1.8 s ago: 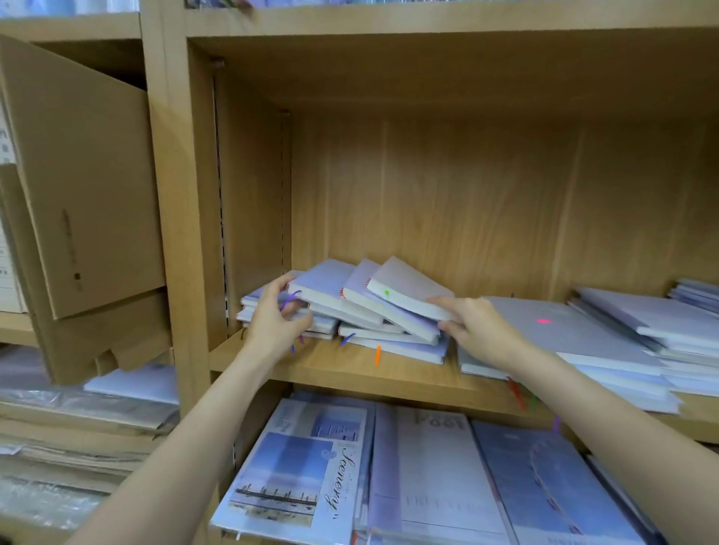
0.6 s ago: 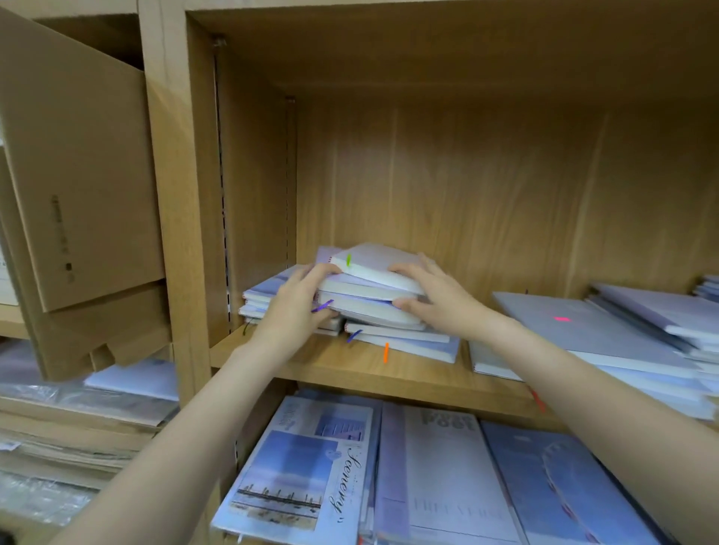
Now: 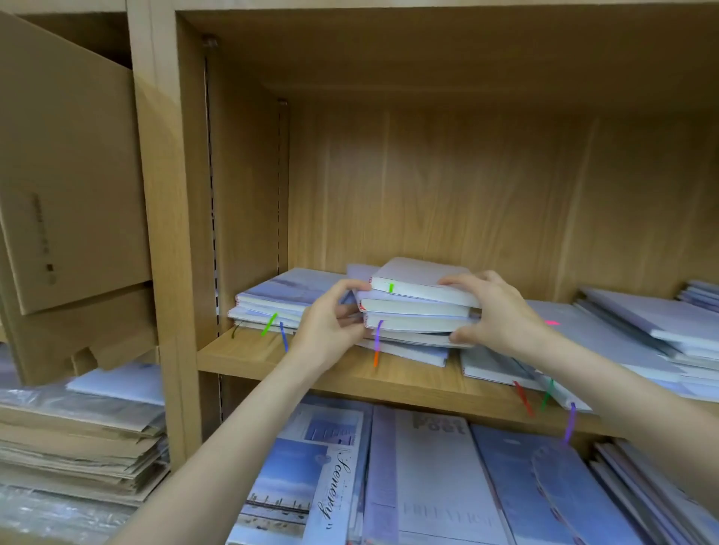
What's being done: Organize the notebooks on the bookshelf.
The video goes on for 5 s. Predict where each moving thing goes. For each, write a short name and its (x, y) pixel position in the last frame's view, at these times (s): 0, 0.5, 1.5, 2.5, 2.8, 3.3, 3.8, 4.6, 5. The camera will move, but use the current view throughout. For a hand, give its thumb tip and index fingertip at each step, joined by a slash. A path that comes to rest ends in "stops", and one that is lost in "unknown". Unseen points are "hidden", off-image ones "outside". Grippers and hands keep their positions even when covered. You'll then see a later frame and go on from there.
blue notebook with orange ribbon: (407, 352) (407, 352) (407, 352) (407, 352) (407, 352) (407, 352) (407, 352) (437, 358) (436, 358)
stack of gray notebooks with red ribbon: (584, 354) (584, 354) (581, 348) (581, 349) (565, 340) (576, 349) stops
left hand: (374, 326)/(374, 291) (351, 330)/(351, 290) (480, 377)/(471, 336) (486, 371)/(488, 348) (351, 318)/(359, 295) (306, 331)/(321, 313) (340, 349)/(339, 325) (366, 310)/(371, 286) (360, 352)/(367, 324)
right hand: (445, 332)/(435, 275) (448, 329)/(445, 278) (524, 365)/(529, 323) (611, 388)/(596, 345) (561, 325)/(578, 289) (429, 338)/(432, 279) (447, 324)/(450, 277) (461, 305)/(453, 282) (447, 311)/(453, 272)

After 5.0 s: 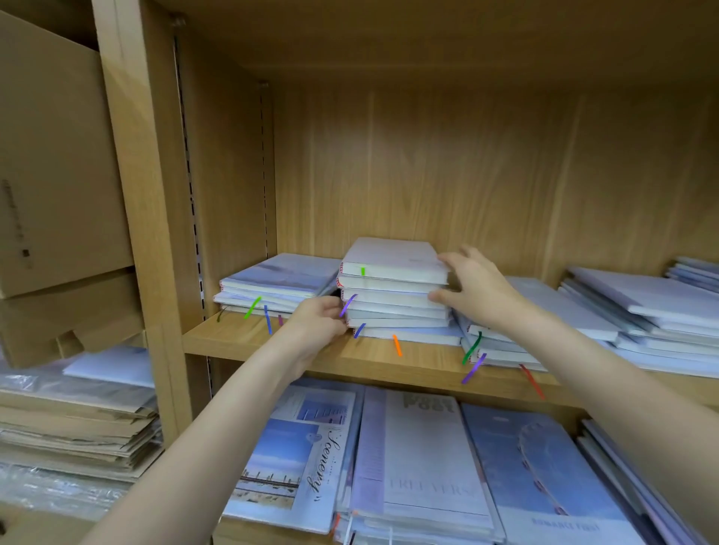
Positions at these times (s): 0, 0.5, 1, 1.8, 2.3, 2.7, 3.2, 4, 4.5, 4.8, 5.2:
stack of thick pale lilac notebooks: (393, 276) (396, 274) (407, 278) (409, 276) (417, 269) (416, 269) (414, 257) (427, 292) stops
gray notebook with blue ribbon: (398, 321) (384, 319) (394, 323) (410, 321) (387, 310) (393, 307) (390, 300) (434, 236) (540, 283) (546, 282) (553, 285)
blue notebook with orange ribbon: (407, 335) (389, 333) (397, 336) (414, 336) stops
stack of gray notebooks with red ribbon: (539, 324) (539, 324) (539, 324) (539, 324) (539, 324) (539, 324) (539, 324) (539, 324) (539, 324) (539, 324) (552, 341)
left hand: (342, 333)/(351, 306) (332, 346)/(353, 307) (332, 338)/(357, 293) (357, 318)/(362, 291) (365, 299)/(368, 296) (371, 277)/(367, 284) (365, 263)/(366, 277) (319, 274)/(329, 259) (338, 305)/(352, 293) (334, 318)/(337, 299) (472, 343)/(446, 306)
right hand: (427, 291)/(435, 253) (392, 340)/(389, 298) (408, 336)/(400, 291) (500, 283)/(476, 280) (419, 346)/(406, 319) (427, 326)/(422, 311) (435, 307)/(426, 302) (479, 215)/(484, 175) (566, 305)/(549, 278) (541, 307)/(532, 286) (541, 350)/(539, 288)

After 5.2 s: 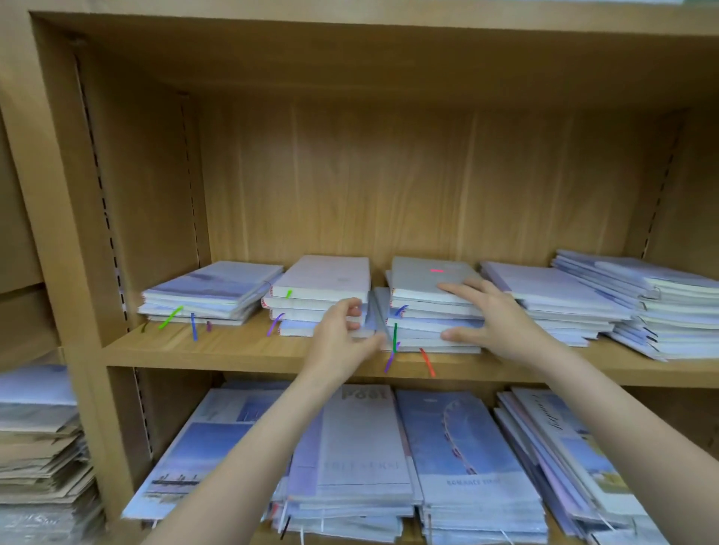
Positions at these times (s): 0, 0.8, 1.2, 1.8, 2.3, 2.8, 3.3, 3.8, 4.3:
stack of thick pale lilac notebooks: (321, 288) (321, 288) (287, 291) (285, 306) (304, 303) (305, 263) (312, 308) (318, 302) (321, 301)
blue notebook with orange ribbon: (309, 330) (309, 330) (291, 328) (286, 356) (307, 356) (299, 294) (421, 182) (439, 270) (443, 270)
left hand: (380, 333)/(360, 302) (239, 310)/(240, 285) (255, 334)/(274, 325) (244, 340)/(253, 326) (259, 329)/(290, 287) (270, 284)/(275, 246) (332, 341)/(339, 294) (350, 336)/(354, 293) (235, 334)/(232, 302)
right hand: (436, 334)/(436, 282) (359, 300)/(344, 278) (322, 331)/(306, 309) (324, 371)/(299, 357) (364, 375)/(347, 358) (343, 286)/(342, 280) (462, 212)/(454, 200) (468, 300)/(452, 279) (344, 296)/(346, 265)

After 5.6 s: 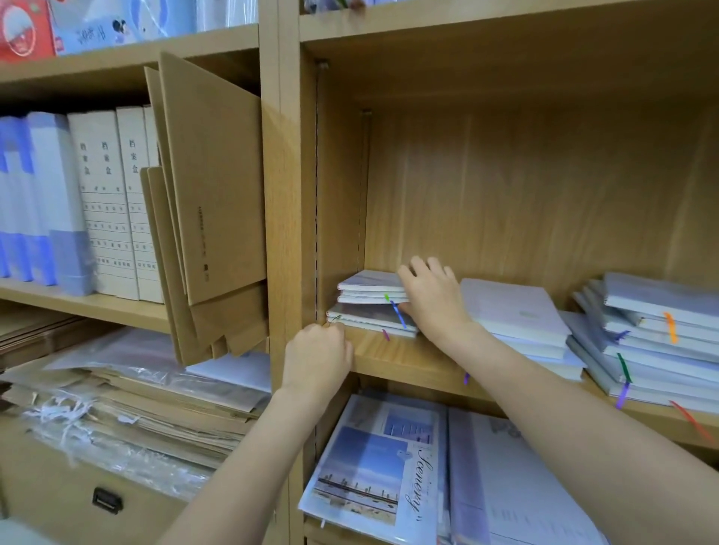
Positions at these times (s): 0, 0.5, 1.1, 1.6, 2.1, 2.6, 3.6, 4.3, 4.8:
left hand: (343, 326)/(338, 333) (396, 323)/(385, 301) outside (697, 404)/outside outside outside outside outside outside
right hand: (406, 311)/(406, 284) (543, 287)/(546, 267) outside outside outside outside outside outside outside

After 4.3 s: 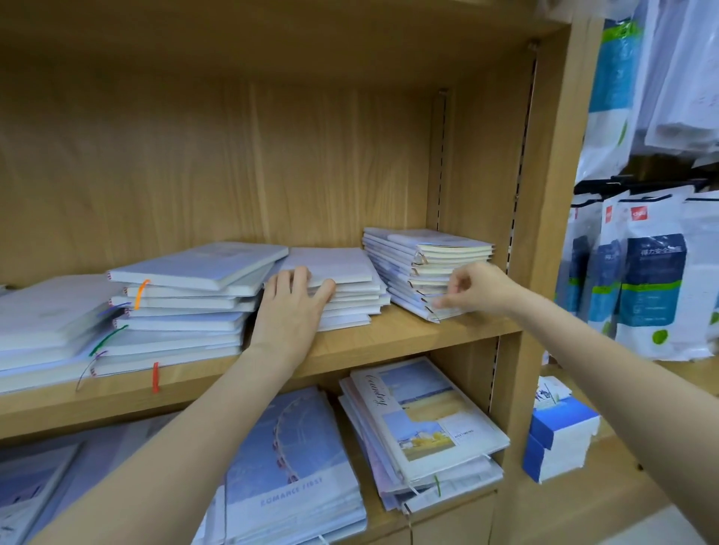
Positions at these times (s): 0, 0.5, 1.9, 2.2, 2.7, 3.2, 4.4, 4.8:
large notebooks with countryside cover: (425, 415) (425, 415) (425, 415) (425, 415) (416, 414) (392, 412) (248, 476) (248, 476)
large Scenery notebooks: (28, 489) (28, 489) (28, 489) (28, 489) (28, 489) (28, 489) outside outside
large Free Verse notebooks: (132, 502) (132, 502) (132, 502) (132, 502) (132, 502) (132, 502) (141, 493) (89, 463)
left hand: (297, 315)/(318, 292) (294, 318)/(319, 292) (60, 421)/(90, 375) outside/(134, 521) (310, 532)/(307, 475) (316, 529)/(311, 465) outside outside
right hand: (428, 307)/(453, 299) (417, 314)/(455, 318) (237, 326)/(230, 299) (259, 491)/(263, 466) (411, 474)/(401, 444) (400, 431)/(393, 409) outside (61, 487)/(86, 441)

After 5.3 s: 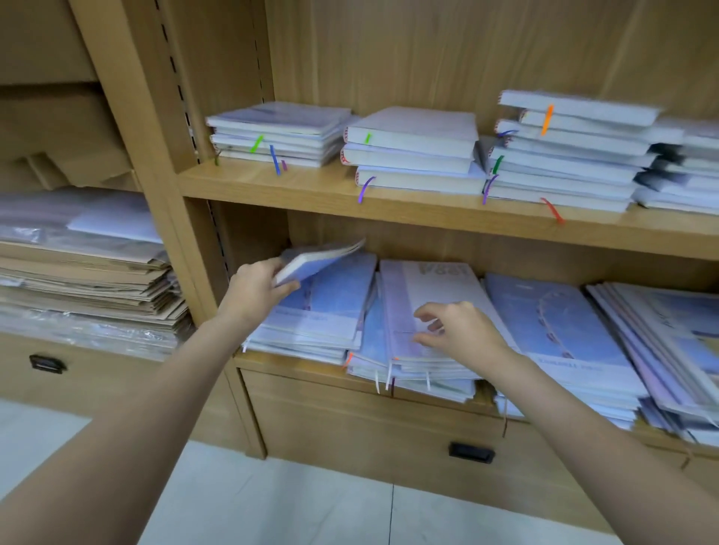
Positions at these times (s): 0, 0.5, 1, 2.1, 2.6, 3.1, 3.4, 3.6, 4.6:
large Scenery notebooks: (309, 264) (292, 303) stops
left hand: (299, 279)/(288, 277) (213, 194)/(230, 186) (211, 144)/(201, 122) (206, 153)/(210, 121) (210, 161)/(205, 127) (201, 141)/(204, 121) (202, 141)/(209, 127) (203, 139)/(208, 126) (214, 160)/(205, 122)
right hand: (407, 331)/(412, 310) (316, 153)/(318, 156) (309, 152)/(295, 115) (308, 145)/(329, 123) (306, 148)/(332, 128) (322, 132)/(335, 129) (321, 133)/(337, 138) (319, 135)/(342, 140) (313, 147)/(332, 128)

